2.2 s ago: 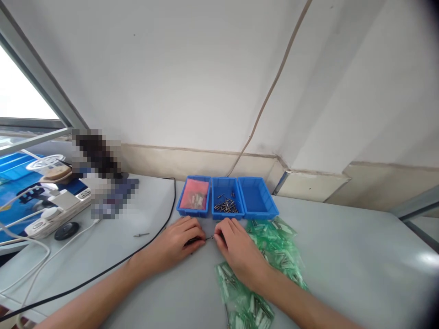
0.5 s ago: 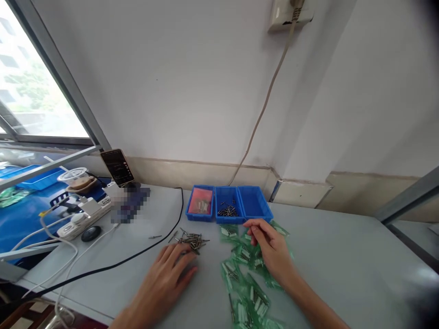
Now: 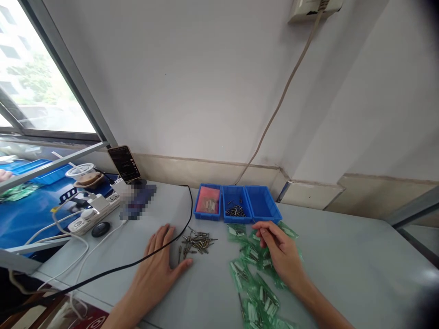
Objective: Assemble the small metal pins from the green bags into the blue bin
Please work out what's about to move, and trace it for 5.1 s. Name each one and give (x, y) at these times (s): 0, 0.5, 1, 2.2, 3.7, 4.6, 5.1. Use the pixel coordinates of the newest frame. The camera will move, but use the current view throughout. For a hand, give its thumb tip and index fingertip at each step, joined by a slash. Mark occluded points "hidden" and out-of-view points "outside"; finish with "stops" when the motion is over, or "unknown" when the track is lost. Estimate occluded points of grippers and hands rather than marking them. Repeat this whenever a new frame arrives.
small metal pin: (254, 228) (249, 238) (247, 235) (246, 237) hidden (247, 219) (249, 220)
pile of small metal pins: (197, 242) (207, 246) (216, 246) (217, 252) hidden (223, 247) (218, 253)
left hand: (186, 258)/(175, 228) (214, 268)/(210, 233) (226, 265)/(227, 239) (227, 263)/(232, 248) (225, 262)/(235, 257) (223, 258)/(236, 255) (224, 257)/(229, 250)
right hand: (261, 228)/(254, 230) (256, 240)/(247, 240) (255, 239)/(246, 238) (254, 239)/(245, 241) (238, 233)/(237, 229) (250, 221)/(243, 219) (251, 223)/(245, 217)

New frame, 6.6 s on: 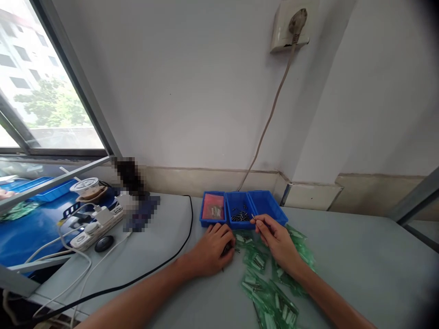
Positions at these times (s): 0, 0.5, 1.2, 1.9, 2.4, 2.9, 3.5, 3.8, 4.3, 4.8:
small metal pin: (254, 220) (253, 227) hidden hidden hidden hidden hidden hidden (245, 234) (249, 232)
right hand: (256, 220)/(252, 224) (251, 227)/(255, 229) (251, 228)/(254, 230) (254, 228)/(252, 230) (250, 229)/(254, 237) (251, 225)/(253, 236) (240, 250)/(241, 252) (243, 248)/(243, 255) (251, 234)/(245, 239) (250, 232)/(251, 235)

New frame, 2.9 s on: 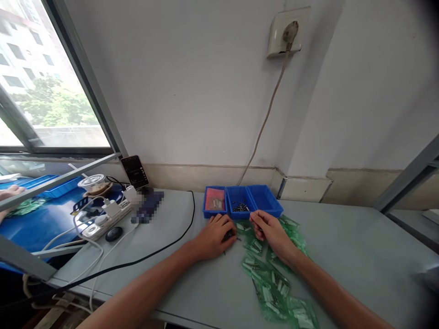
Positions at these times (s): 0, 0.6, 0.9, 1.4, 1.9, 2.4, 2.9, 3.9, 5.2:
small metal pin: hidden hidden hidden (245, 221) (249, 220) (248, 218) (249, 216) (250, 215) (254, 214)
right hand: (250, 212)/(252, 223) (240, 236)/(241, 237) (243, 234)/(244, 240) (250, 221)/(245, 226) (250, 219)/(250, 222) (249, 215)/(247, 221) (249, 215)/(249, 218) (251, 214)/(250, 216) (253, 214)/(254, 216)

